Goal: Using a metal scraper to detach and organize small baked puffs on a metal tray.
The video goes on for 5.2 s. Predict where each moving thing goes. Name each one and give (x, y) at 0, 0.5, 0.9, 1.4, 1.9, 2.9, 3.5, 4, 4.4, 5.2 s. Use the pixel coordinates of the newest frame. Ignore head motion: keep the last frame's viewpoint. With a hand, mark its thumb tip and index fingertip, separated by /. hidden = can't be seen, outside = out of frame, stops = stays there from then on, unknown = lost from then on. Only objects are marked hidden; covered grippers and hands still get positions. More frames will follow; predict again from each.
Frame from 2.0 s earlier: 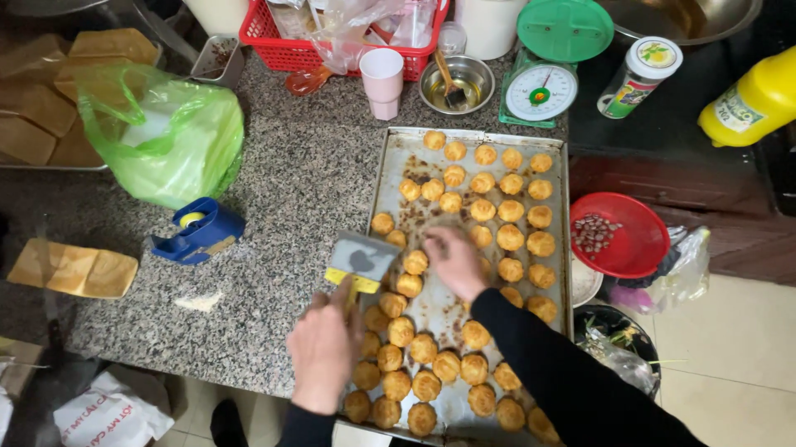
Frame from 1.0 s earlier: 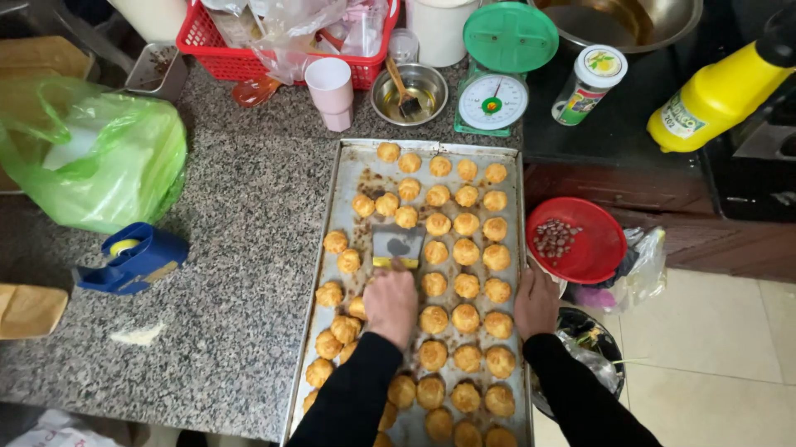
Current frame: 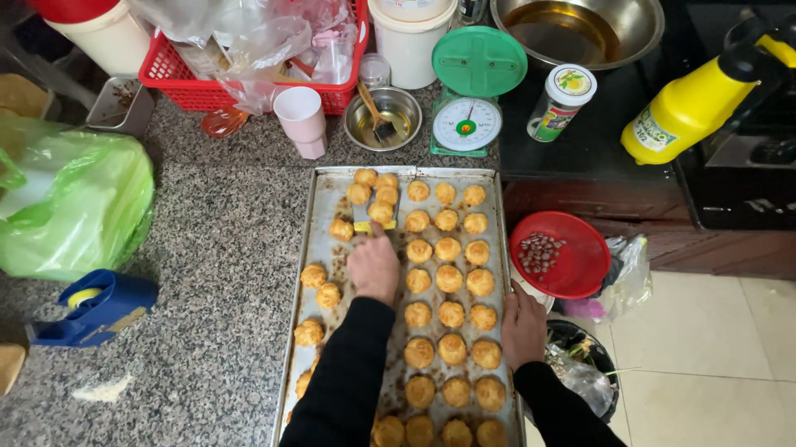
metal scraper with yellow handle: (374, 220) (368, 245) (361, 327) outside outside outside outside outside outside outside
golden baked puff: (381, 212) (352, 204) (334, 251) stops
golden baked puff: (387, 195) (375, 207) stops
left hand: (379, 242)/(370, 221) (361, 268)/(364, 274) (353, 373)/(349, 336) outside outside outside outside outside outside outside
right hand: (513, 297)/(513, 281) (512, 297)/(513, 281) (512, 295)/(513, 280) (524, 344)/(523, 324) (521, 409)/(524, 378) (519, 414)/(521, 383) outside/(420, 417) (386, 437)/(404, 414) (392, 424)/(398, 384) outside

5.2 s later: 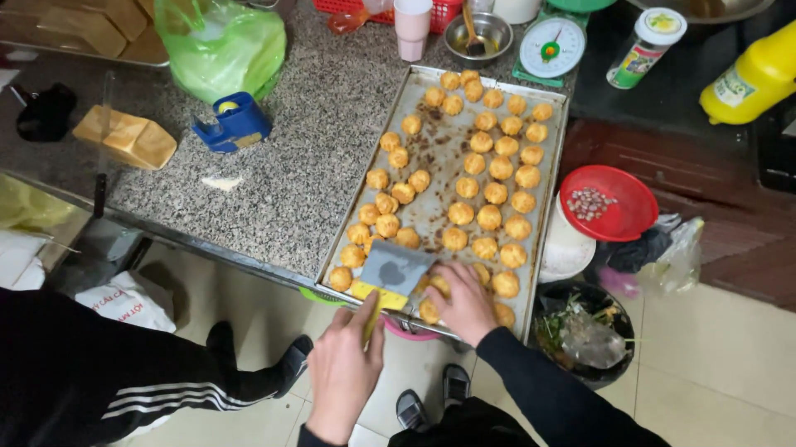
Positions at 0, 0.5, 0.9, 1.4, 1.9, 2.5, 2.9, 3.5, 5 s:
metal scraper with yellow handle: (389, 278) (436, 273) (439, 272) (443, 269) (442, 256) (442, 232) (421, 233) (374, 199) (454, 191)
golden baked puff: (454, 238) (454, 238) (454, 238) (454, 238) (451, 233) (448, 221) (450, 226) hidden hidden
left hand: (380, 323)/(374, 291) (426, 299)/(429, 292) (436, 302)/(437, 300) (447, 302)/(442, 297) (443, 285)/(438, 275) (441, 260)/(438, 249) (416, 251)/(405, 273) (372, 227)/(367, 217) (455, 217)/(451, 205)
right hand: (428, 288)/(433, 271) (523, 271)/(538, 252) (528, 267)/(538, 247) (529, 268)/(538, 247) (528, 268)/(538, 246) (528, 267)/(537, 247) (464, 212)/(469, 200) (431, 221)/(441, 206) (531, 244)/(543, 218)

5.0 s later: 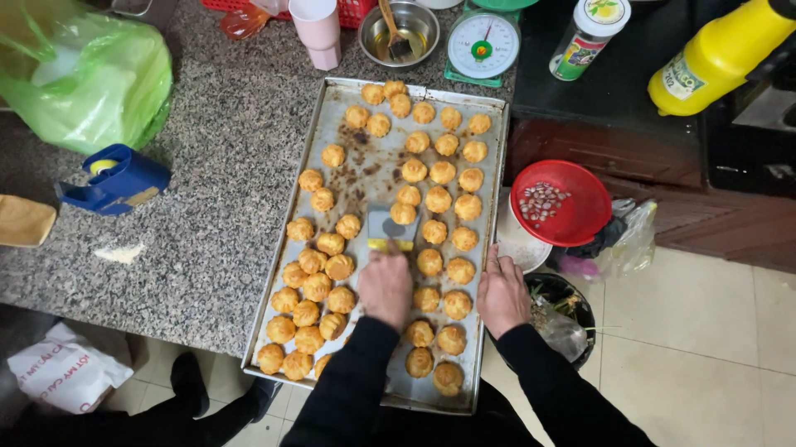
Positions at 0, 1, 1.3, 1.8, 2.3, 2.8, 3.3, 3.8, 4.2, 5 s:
metal scraper with yellow handle: (392, 233) (337, 246) (308, 260) (321, 244) (376, 211) (396, 199) (399, 183) (402, 151) (403, 135) (336, 211)
golden baked puff: (378, 125) (378, 125) (378, 125) (378, 125) (378, 125) (378, 125) (378, 125) (378, 125) (378, 108) hidden
golden baked puff: (414, 170) (414, 170) (414, 170) (414, 170) (414, 170) (414, 170) (415, 159) (419, 143) (421, 132) (348, 192)
golden baked puff: (417, 142) (417, 142) (417, 142) (417, 142) (417, 142) (417, 142) (417, 142) (415, 126) (412, 117) hidden
golden baked puff: (409, 196) (405, 197) (388, 218) (376, 240) hidden hidden hidden hidden hidden hidden
left hand: (395, 265)/(391, 249) (325, 293)/(332, 272) (300, 299)/(305, 275) (314, 285)/(312, 255) (375, 239)/(366, 233) (395, 230)/(396, 224) (398, 213)/(397, 201) (403, 179)/(402, 165) (405, 162)/(406, 150) (321, 230)/(321, 237)
right hand: (483, 276)/(493, 245) (397, 204)/(404, 178) (377, 224)/(386, 205) (365, 257)/(375, 233) (392, 265)/(390, 245) (491, 232)/(498, 207) stops

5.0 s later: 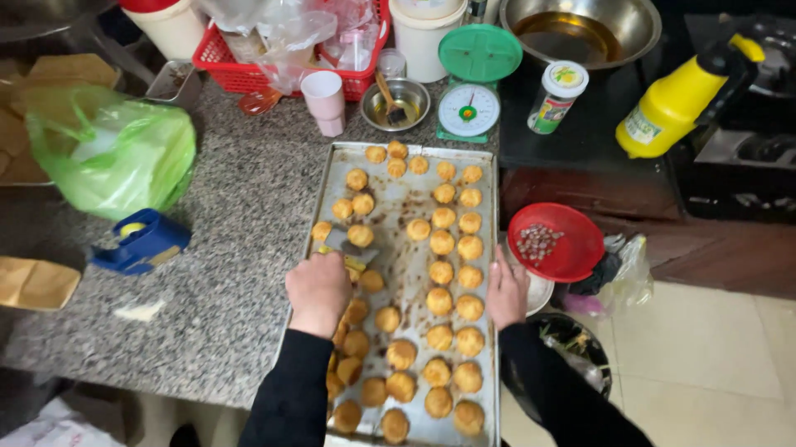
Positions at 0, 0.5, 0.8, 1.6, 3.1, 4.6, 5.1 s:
metal scraper with yellow handle: (348, 253) (315, 308) outside outside (451, 425) (461, 387) (458, 371)
left hand: (335, 271)/(335, 279) (312, 350)/(303, 322) outside outside outside/(451, 446) (474, 435)/(463, 425) (466, 404)/(465, 406)
right hand: (494, 264)/(498, 245) (496, 330)/(500, 312) (490, 386)/(499, 352) (488, 402)/(490, 366) (485, 397)/(492, 366) (491, 366)/(495, 327) (485, 366)/(488, 333)

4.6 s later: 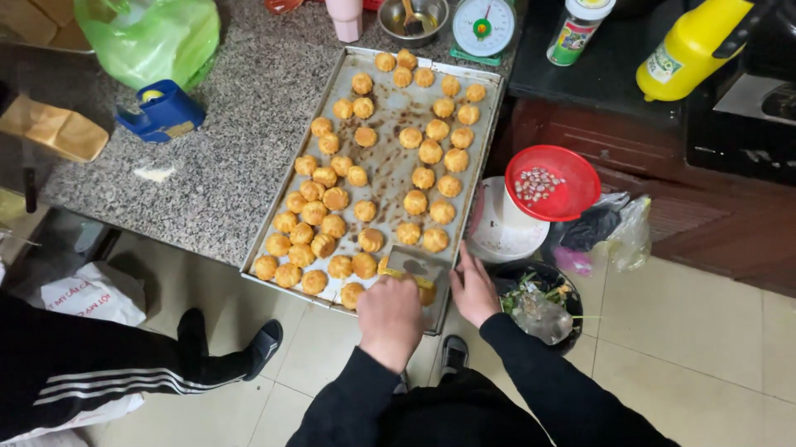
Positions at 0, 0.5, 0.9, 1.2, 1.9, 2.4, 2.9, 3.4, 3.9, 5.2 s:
metal scraper with yellow handle: (413, 269) (419, 265) (421, 250) (422, 245) (412, 244) (360, 266) (401, 213) (427, 208) (432, 196) (372, 176)
left hand: (415, 309)/(408, 301) (419, 293)/(419, 296) (424, 275)/(421, 276) (426, 266)/(425, 270) (400, 263)/(404, 271) (338, 280)/(349, 282) (385, 240)/(390, 227) (422, 233)/(424, 234) (430, 219)/(432, 215) (363, 199)/(365, 200)
right hand: (452, 272)/(464, 240) (447, 272)/(458, 246) (446, 270)/(456, 248) (448, 272)/(459, 245) (446, 230)/(458, 208) (403, 221)/(411, 214) (454, 230)/(472, 208) (452, 244)/(469, 213) (457, 247)/(470, 212) (431, 169)/(450, 148)

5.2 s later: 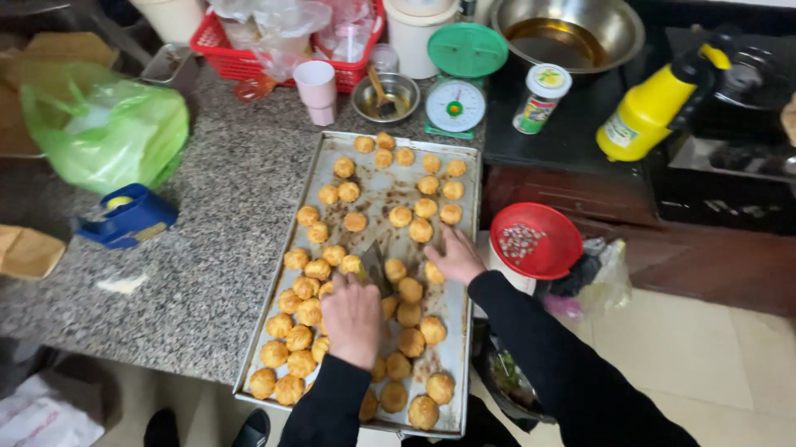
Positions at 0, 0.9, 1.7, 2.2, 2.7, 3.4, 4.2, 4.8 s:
metal scraper with yellow handle: (371, 272) (429, 256) (437, 223) (434, 216) (433, 215) (435, 188) (384, 271) (335, 350)
left hand: (365, 299)/(365, 297) (429, 282)/(430, 286) (438, 245)/(436, 238) (437, 235)/(438, 231) (434, 234)/(435, 230) (435, 206)/(437, 201) (367, 294)/(358, 287) (308, 404)/(293, 374)
right hand: (424, 248)/(438, 224) (469, 268)/(474, 248) (465, 272)/(472, 249) (466, 273)/(476, 248) (466, 271)/(477, 246) (467, 271)/(476, 247) (467, 270)/(475, 249) (419, 247)/(410, 241)

